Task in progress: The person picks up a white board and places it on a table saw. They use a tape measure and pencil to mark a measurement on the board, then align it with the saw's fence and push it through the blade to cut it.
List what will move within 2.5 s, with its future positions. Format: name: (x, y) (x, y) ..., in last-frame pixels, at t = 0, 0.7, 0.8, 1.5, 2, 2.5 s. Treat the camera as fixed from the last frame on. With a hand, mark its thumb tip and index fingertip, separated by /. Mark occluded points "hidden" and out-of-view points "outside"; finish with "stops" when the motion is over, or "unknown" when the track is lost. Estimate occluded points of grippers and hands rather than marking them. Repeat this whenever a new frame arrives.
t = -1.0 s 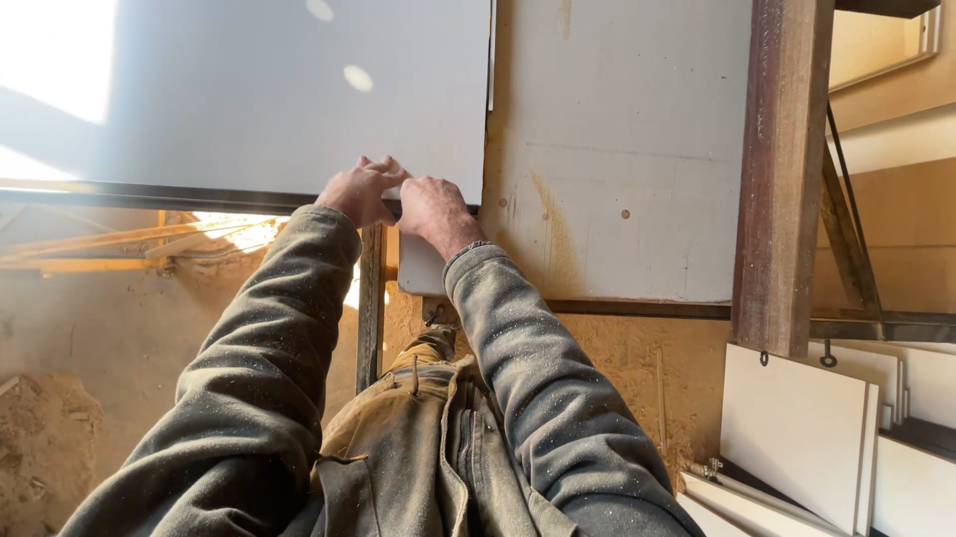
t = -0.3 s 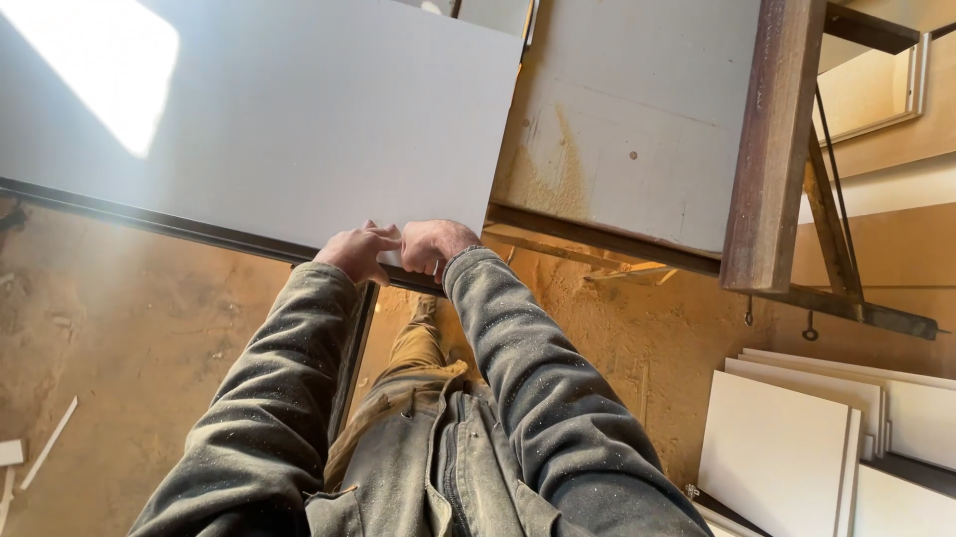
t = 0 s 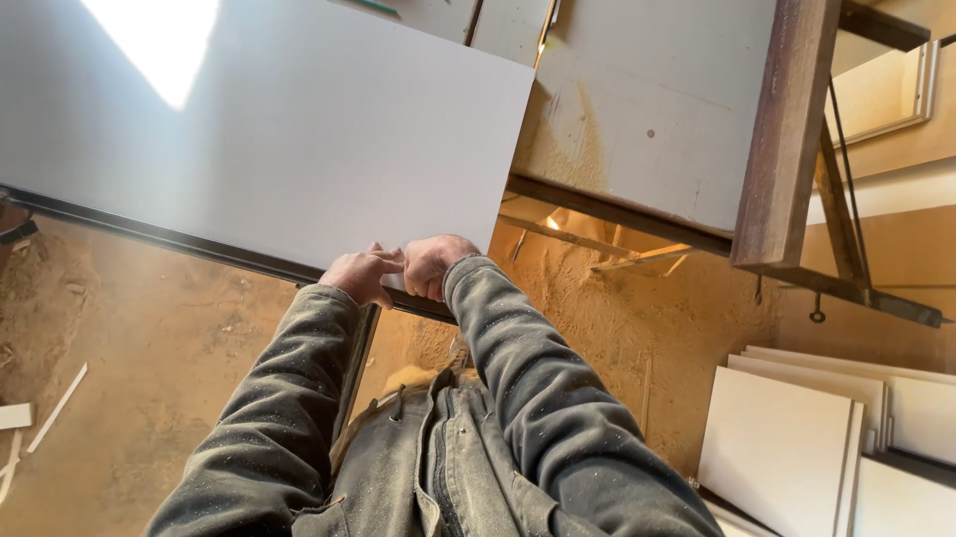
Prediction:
large white board: (254, 137) (237, 250) (233, 258) (220, 318) (242, 294) (242, 294)
sliding saw table with black fence: (217, 252) (182, 421) (189, 424) (197, 409) (197, 409) hidden
left hand: (387, 312)/(408, 268) (392, 335)/(375, 317) (389, 333)/(374, 301) (442, 298)/(438, 251) (455, 278)/(447, 234) (447, 244)/(446, 238)
right hand: (431, 291)/(428, 287) (409, 421)/(396, 423) (432, 424)/(423, 433) (457, 210)/(469, 218) (444, 201)/(463, 208) (483, 224)/(494, 227)

